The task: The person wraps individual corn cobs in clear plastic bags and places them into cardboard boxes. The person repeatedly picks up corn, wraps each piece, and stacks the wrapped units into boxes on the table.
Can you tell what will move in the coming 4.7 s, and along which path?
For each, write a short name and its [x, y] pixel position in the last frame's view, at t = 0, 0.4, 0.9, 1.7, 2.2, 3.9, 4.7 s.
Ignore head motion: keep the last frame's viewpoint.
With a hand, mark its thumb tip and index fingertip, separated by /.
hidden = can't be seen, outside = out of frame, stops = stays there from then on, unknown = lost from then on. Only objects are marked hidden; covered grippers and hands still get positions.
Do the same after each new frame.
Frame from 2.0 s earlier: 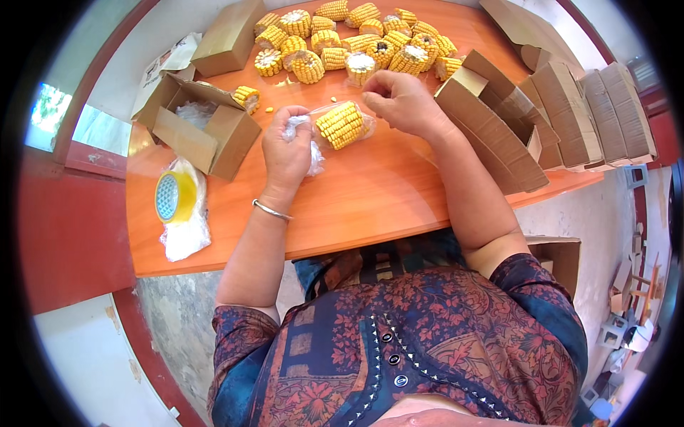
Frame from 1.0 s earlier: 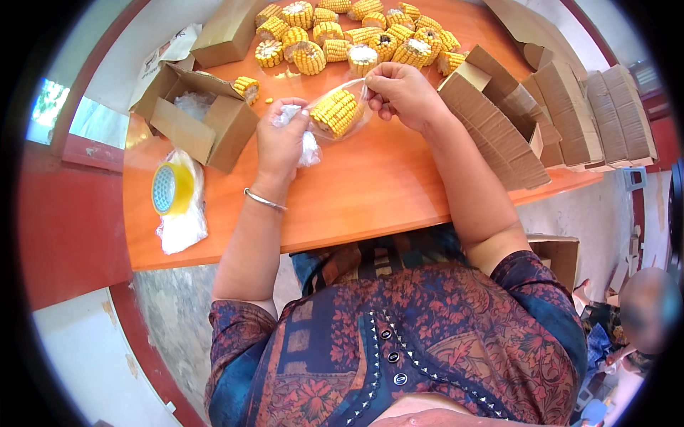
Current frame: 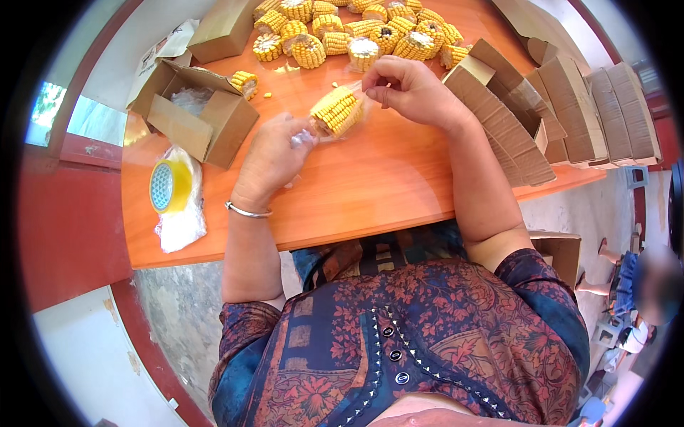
short thick corn cob piece: [336, 112] [341, 114] [341, 115] [339, 114] [336, 115] [351, 118] [331, 126]
clear plastic bag: [343, 109] [335, 106] [332, 106] [336, 106] [333, 107] [346, 109] [333, 124]
crumpled bunch of plastic bags: [300, 141] [283, 130] [269, 127] [277, 128] [273, 126] [279, 123] [301, 150]
left hand: [311, 138]/[311, 138] [306, 115]/[299, 116] [291, 105]/[283, 99] [300, 110]/[297, 105] [292, 106]/[291, 100] [304, 97]/[304, 89] [320, 120]/[335, 102]
right hand: [370, 90]/[371, 90] [369, 91]/[374, 87] [374, 90]/[382, 83] [368, 98]/[360, 53] [369, 89]/[371, 82] [353, 91]/[346, 89] [345, 101]/[343, 94]

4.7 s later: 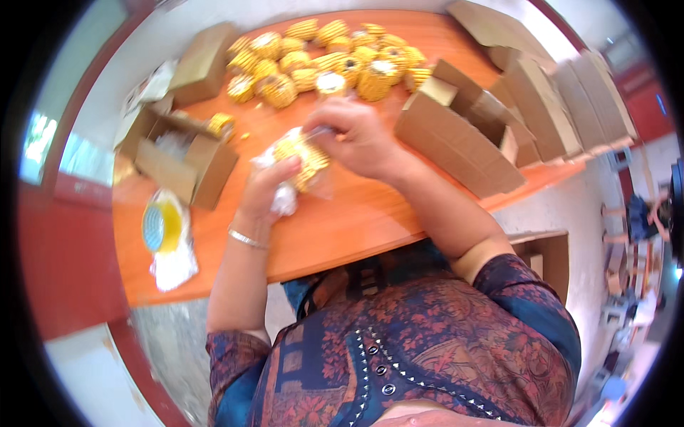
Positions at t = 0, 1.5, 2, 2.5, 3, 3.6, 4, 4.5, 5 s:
short thick corn cob piece: [302, 162] [491, 145] hidden hidden hidden hidden [477, 125] stops
clear plastic bag: [305, 160] [490, 142] hidden hidden hidden hidden [485, 122] stops
crumpled bunch of plastic bags: [278, 187] [399, 156] [406, 172] [389, 164] [384, 150] [291, 136] [274, 146] [276, 147] [307, 153]
long open cardboard box: [466, 126] [466, 137] [444, 129] [437, 126] [442, 123] [455, 124] stops
left hand: [292, 158]/[305, 138] [408, 148]/[411, 138] [410, 160]/[416, 154] [393, 152]/[401, 144] [391, 146]/[397, 136] [297, 111]/[295, 109] [274, 114]/[281, 114] [264, 115]/[268, 117] [313, 136]/[310, 130]
right hand: [313, 138]/[311, 131] [497, 152]/[486, 122] [476, 145]/[475, 127] [466, 138]/[464, 135] [473, 130]/[471, 122] [329, 114]/[327, 112] [306, 142]/[303, 136] [308, 140]/[311, 144] [326, 114]/[324, 118]

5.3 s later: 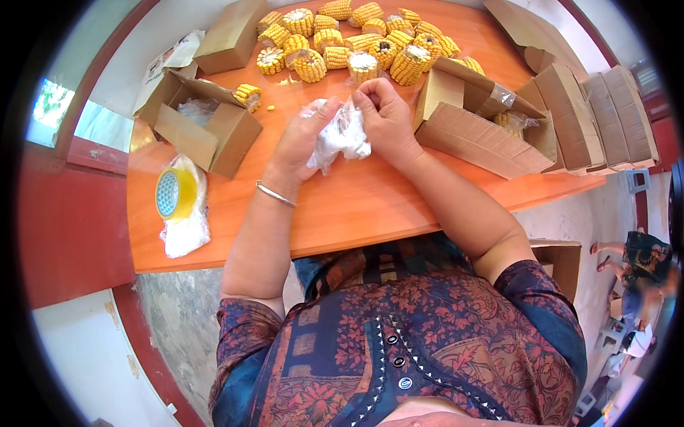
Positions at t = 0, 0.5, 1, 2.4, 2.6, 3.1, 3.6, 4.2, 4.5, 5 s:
crumpled bunch of plastic bags: [338, 131] [316, 134] [319, 133] [283, 125] [288, 120] [315, 102] [303, 85] [277, 131] [282, 114] [290, 117]
clear plastic bag: hidden [346, 107] [347, 107] [341, 110] [340, 106] [339, 103] [338, 93] [316, 153] [318, 130] [339, 110]
left hand: [348, 117]/[349, 110] [333, 134]/[331, 113] [335, 134]/[337, 119] [299, 104]/[297, 104] [301, 102]/[300, 101] [318, 88]/[315, 82] [314, 80]/[313, 77] [276, 108]/[283, 99] [279, 93]/[286, 86] [291, 100]/[293, 95]
right hand: [352, 96]/[357, 97] [369, 84]/[364, 90] [367, 83]/[359, 90] [378, 74]/[374, 81] [383, 73]/[377, 78] [352, 128]/[341, 113] [365, 119]/[349, 104] [352, 161]/[339, 154] [329, 133]/[333, 107] [367, 86]/[365, 87]

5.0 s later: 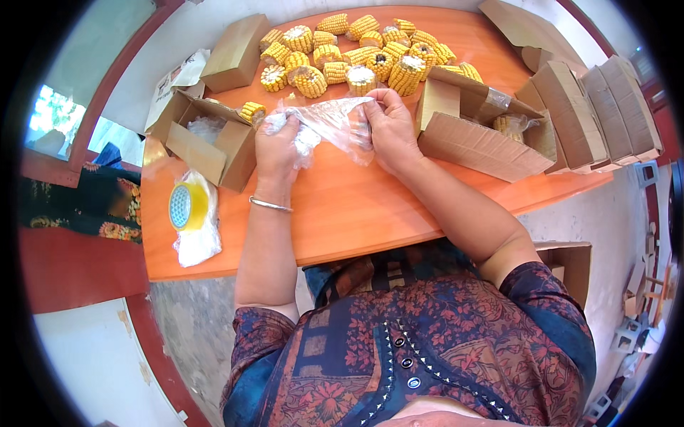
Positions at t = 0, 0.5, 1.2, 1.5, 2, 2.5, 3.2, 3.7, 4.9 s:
crumpled bunch of plastic bags: [294, 132] [314, 164] [316, 142] [312, 139] [341, 168] [330, 157] [320, 146] [316, 153] [313, 150]
tapered corn cob piece: [310, 81] [310, 81] [310, 81] [310, 81] [310, 81] [310, 81] [310, 81] [310, 81] [337, 84]
left hand: [294, 116]/[296, 111] [334, 147]/[344, 132] [315, 136]/[320, 122] [312, 134]/[311, 125] [334, 166]/[333, 163] [334, 150]/[330, 145] [319, 145]/[317, 138] [313, 148]/[325, 123] [319, 137]/[320, 121]
right hand: [365, 99]/[364, 100] [367, 97]/[368, 96] [354, 113]/[354, 106] [359, 122]/[361, 107] [365, 116]/[354, 108] [358, 143]/[355, 131] [361, 122]/[358, 119] [354, 125]/[358, 120] [340, 93]/[343, 69]

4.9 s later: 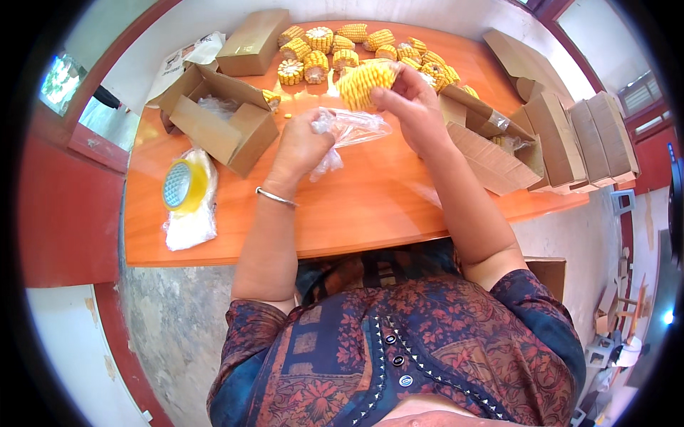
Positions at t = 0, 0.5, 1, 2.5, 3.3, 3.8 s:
crumpled bunch of plastic bags: [325, 144] [333, 149] [328, 140] [311, 123] [304, 122] [297, 123]
clear plastic bag: [357, 127] [354, 125] [351, 125] [349, 119] [348, 109] [348, 112]
tapered corn cob piece: [366, 84] [361, 124] [356, 125] [348, 125] [347, 112] [351, 112]
left hand: [334, 132]/[334, 118] [354, 139]/[347, 123] [334, 130]/[338, 115] [309, 115]/[309, 99] [314, 105]/[316, 98] [308, 109]/[310, 98]
right hand: [369, 92]/[372, 72] [363, 140]/[360, 108] [366, 136]/[362, 108] [382, 105]/[381, 104] [372, 113]/[372, 97] [379, 123]/[379, 116]

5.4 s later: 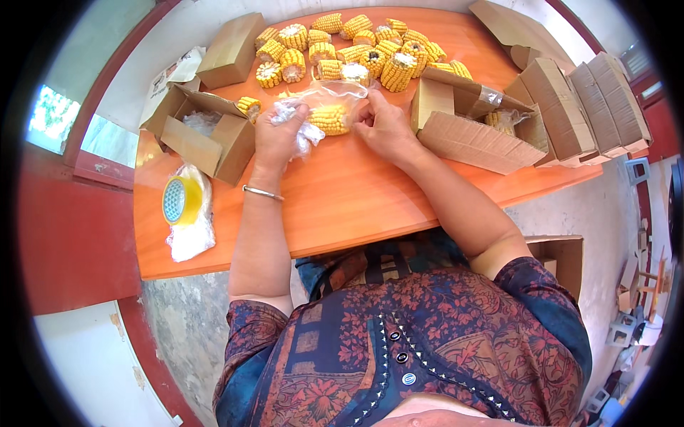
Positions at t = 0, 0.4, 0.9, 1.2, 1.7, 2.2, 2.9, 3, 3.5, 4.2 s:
crumpled bunch of plastic bags: [297, 124] [300, 127] [287, 140] [299, 138] [303, 139] [298, 132] [297, 127] [296, 129] [294, 127] [315, 136]
clear plastic bag: [329, 105] [334, 107] [335, 107] [334, 107] [333, 106] [331, 110] [336, 116] [335, 118] [336, 120] [334, 114]
tapered corn cob piece: [328, 120] [334, 122] [336, 119] [338, 118] [337, 119] [334, 122] [338, 127] [337, 129] [339, 130] [342, 124]
left hand: [305, 106]/[306, 103] [310, 111]/[309, 108] [302, 129]/[300, 112] [309, 133]/[311, 130] [312, 133]/[311, 130] [314, 116]/[312, 115] [312, 110]/[310, 102] [311, 110]/[309, 103] [313, 110]/[309, 96] [333, 112]/[332, 116]
right hand: [359, 120]/[360, 97] [354, 120]/[356, 98] [346, 126]/[353, 114] [345, 123]/[353, 113] [345, 120]/[352, 113] [342, 121]/[349, 114] [347, 105]/[345, 98] [348, 107]/[345, 99] [330, 105]/[325, 98] [339, 105]/[315, 78]

